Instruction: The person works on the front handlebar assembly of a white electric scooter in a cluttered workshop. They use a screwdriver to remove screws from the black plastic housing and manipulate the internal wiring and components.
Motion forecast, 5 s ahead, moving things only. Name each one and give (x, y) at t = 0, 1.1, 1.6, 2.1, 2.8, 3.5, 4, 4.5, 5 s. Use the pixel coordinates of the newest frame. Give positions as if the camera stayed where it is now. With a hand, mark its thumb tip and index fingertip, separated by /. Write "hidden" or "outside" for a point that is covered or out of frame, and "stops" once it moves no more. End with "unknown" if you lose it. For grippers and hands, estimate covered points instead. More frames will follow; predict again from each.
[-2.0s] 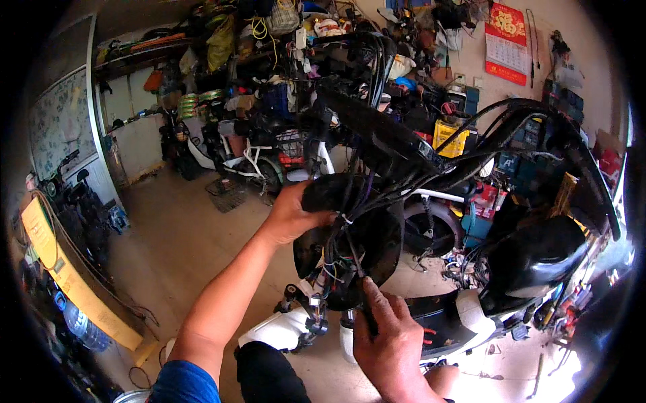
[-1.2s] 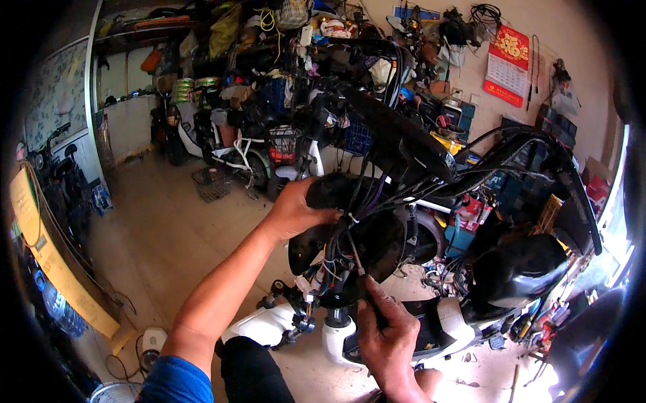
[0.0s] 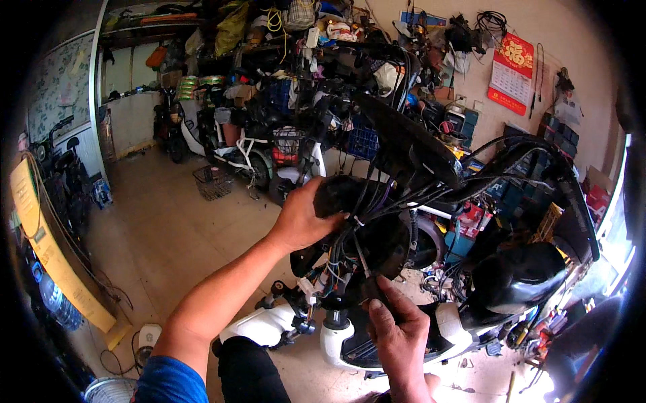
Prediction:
long screwdriver with black handle: (367, 274) (387, 303) (391, 299) (403, 302) (482, 326) (443, 325) (375, 319) (327, 271) (414, 286)
left hand: (343, 214)/(334, 187) (345, 216)/(333, 183) (345, 215)/(334, 185) (345, 217)/(334, 185) (342, 229)/(330, 185) (342, 228)/(331, 190) (302, 279)/(301, 259) (250, 317)/(243, 299) (335, 224)/(324, 187)
right hand: (374, 304)/(379, 281) (392, 338)/(401, 309) (396, 337)/(405, 306) (414, 360)/(429, 333) (444, 361)/(449, 351) (423, 366)/(425, 357) (341, 365)/(356, 339) (299, 324)/(314, 300) (406, 356)/(435, 309)

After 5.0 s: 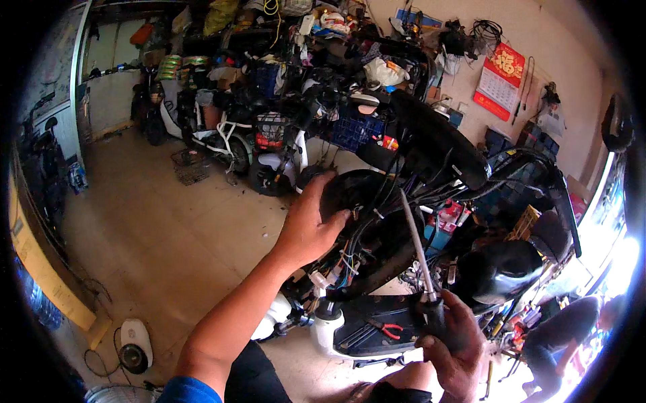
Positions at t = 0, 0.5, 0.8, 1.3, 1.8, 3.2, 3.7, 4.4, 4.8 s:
long screwdriver with black handle: (426, 274) (505, 281) (575, 276) (583, 220) (499, 283) (427, 290) (420, 283) (425, 282) (427, 280)
black plastic scooter front housing: (357, 230) (365, 229) (367, 231) (369, 232) (376, 234) (361, 232) (351, 229) stops
left hand: (344, 214)/(333, 177) (356, 250)/(347, 219) (355, 244)/(347, 221) (339, 246)/(342, 219) (339, 242)/(335, 220) (292, 244)/(307, 238) (285, 246)/(301, 240) stops
right hand: (424, 340)/(444, 295) (465, 324)/(479, 309) (553, 277)/(560, 258) (565, 223)/(566, 202) (470, 288)/(475, 280) (419, 292)/(414, 295) (409, 296)/(404, 293) stops

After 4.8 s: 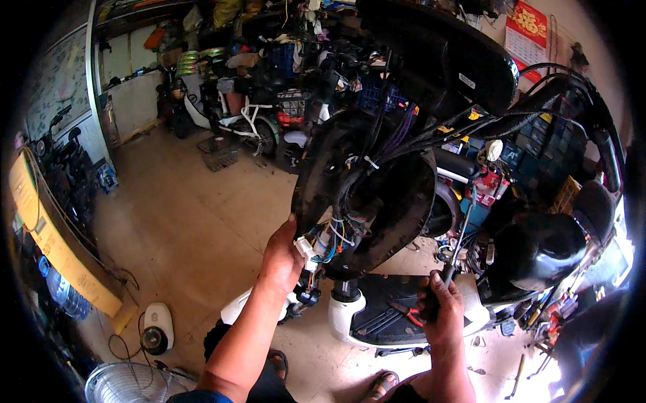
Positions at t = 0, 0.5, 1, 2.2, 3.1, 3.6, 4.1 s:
long screwdriver with black handle: (454, 257) (473, 240) (471, 237) (469, 242) (469, 244) (468, 244) (465, 248)
right hand: (436, 276)/(430, 277) (403, 249)/(420, 241) (401, 246)/(416, 240) (404, 249)/(416, 243) (403, 251)/(414, 243) (403, 251)/(414, 241) (408, 258)/(415, 252)

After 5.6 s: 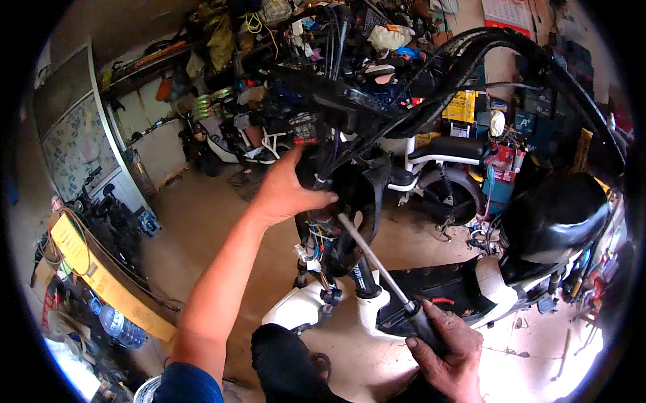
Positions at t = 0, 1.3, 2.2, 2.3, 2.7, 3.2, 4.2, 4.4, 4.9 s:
long screwdriver with black handle: (396, 289) (397, 272) (369, 241) (365, 241) (362, 236) (367, 233) (354, 234) stops
left hand: (329, 197)/(319, 146) (323, 184)/(304, 143) (323, 198)/(310, 147) (317, 199)/(311, 145) (304, 188)/(303, 146) (318, 188)/(310, 147) (321, 186)/(315, 150) stops
right hand: (414, 345)/(428, 303) (434, 319)/(441, 282) (373, 302)/(385, 256) (363, 296)/(378, 255) (368, 288)/(380, 253) (375, 283)/(386, 244) (354, 285)/(372, 246) (361, 281)/(372, 242) (354, 271)/(370, 238)

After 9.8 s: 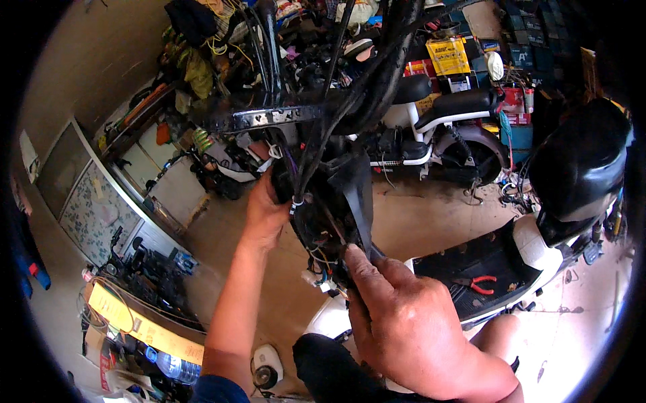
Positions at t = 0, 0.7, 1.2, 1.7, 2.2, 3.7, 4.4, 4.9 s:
long screwdriver with black handle: (342, 245) (348, 229) (362, 237) (358, 243) (358, 236) (358, 228) stops
left hand: (306, 199)/(294, 165) (295, 201)/(287, 166) (297, 200)/(285, 169) (301, 203)/(290, 172) (302, 203)/(288, 171) (302, 206)/(284, 172) (292, 204)/(284, 168) (294, 204)/(286, 170)
right hand: (362, 302)/(355, 254) (381, 291)/(359, 234) (389, 285)/(379, 240) (383, 293)/(364, 251) (387, 296)/(358, 253) (395, 287)/(371, 232) (391, 284)/(363, 241) (390, 285)/(358, 235)

